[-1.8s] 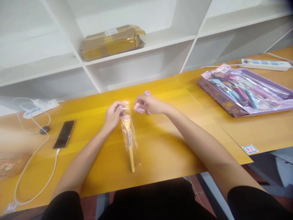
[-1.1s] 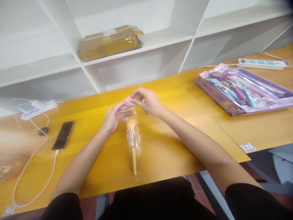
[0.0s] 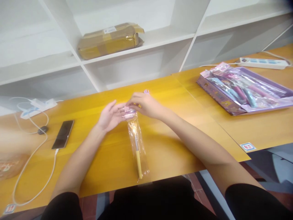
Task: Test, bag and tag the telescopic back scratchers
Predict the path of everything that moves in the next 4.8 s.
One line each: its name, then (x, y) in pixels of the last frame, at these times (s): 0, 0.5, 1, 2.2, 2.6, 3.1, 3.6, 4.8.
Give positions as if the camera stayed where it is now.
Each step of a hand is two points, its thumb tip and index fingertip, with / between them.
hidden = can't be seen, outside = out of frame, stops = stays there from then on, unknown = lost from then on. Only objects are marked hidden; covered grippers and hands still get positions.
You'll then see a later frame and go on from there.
yellow back scratcher in clear bag: (136, 145) (136, 145) (135, 142) (137, 140) (137, 141) (137, 141) (138, 139) (253, 60)
pink paper tag: (129, 111) (129, 113) (126, 110) (128, 108) (129, 107) (129, 108) (129, 108) (229, 48)
left hand: (118, 99)/(132, 106) (117, 99)/(130, 102) (119, 101)/(127, 100) (131, 111)/(128, 110) (131, 107)/(127, 109) (131, 108)/(127, 109) (130, 111)/(128, 108) (138, 125)/(140, 127)
right hand: (130, 106)/(128, 108) (130, 105)/(132, 107) (129, 126)/(130, 123) (126, 109)/(134, 111) (127, 108)/(135, 109) (129, 108)/(136, 109) (133, 108)/(135, 109) (243, 71)/(246, 71)

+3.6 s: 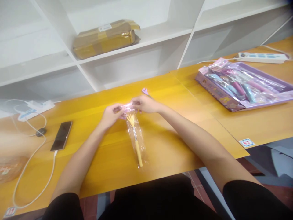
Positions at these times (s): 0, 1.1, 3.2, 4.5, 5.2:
yellow back scratcher in clear bag: (136, 139) (250, 54) hidden hidden hidden
pink paper tag: (127, 107) (226, 43) hidden hidden hidden
large bunch of bagged back scratchers: (238, 83) (238, 83) (229, 75) (224, 76) (223, 74)
left hand: (127, 111)/(125, 108) (136, 124)/(138, 127) (136, 124)/(137, 128) (135, 124)/(137, 127) (162, 108)/(162, 100)
right hand: (131, 107)/(133, 109) (240, 67)/(243, 67) (225, 92)/(242, 80) (221, 85)/(237, 78) (218, 83)/(235, 79)

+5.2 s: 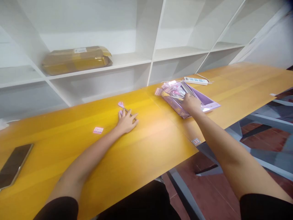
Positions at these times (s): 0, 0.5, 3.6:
pink-claw back scratcher with metal shaft: (126, 111) (151, 106) hidden
left hand: (138, 120)/(138, 114) (149, 107)/(150, 101) (158, 174)/(160, 169)
right hand: (176, 99)/(186, 97) (174, 97)/(181, 87) (184, 94)/(189, 87)

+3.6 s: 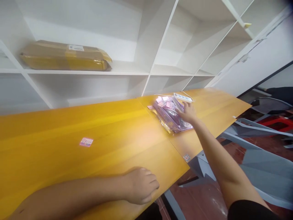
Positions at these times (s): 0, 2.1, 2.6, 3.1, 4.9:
large bunch of bagged back scratchers: (169, 110) (170, 109) (147, 119) (112, 134) (112, 137)
small bunch of bagged back scratchers: hidden hidden (171, 117) (171, 117) (130, 101)
left hand: (152, 196)/(154, 191) (151, 186)/(153, 185) (152, 187)/(154, 184) (152, 187)/(153, 184) (150, 185)/(153, 183)
right hand: (175, 109)/(180, 103) (171, 115)/(177, 111) unknown

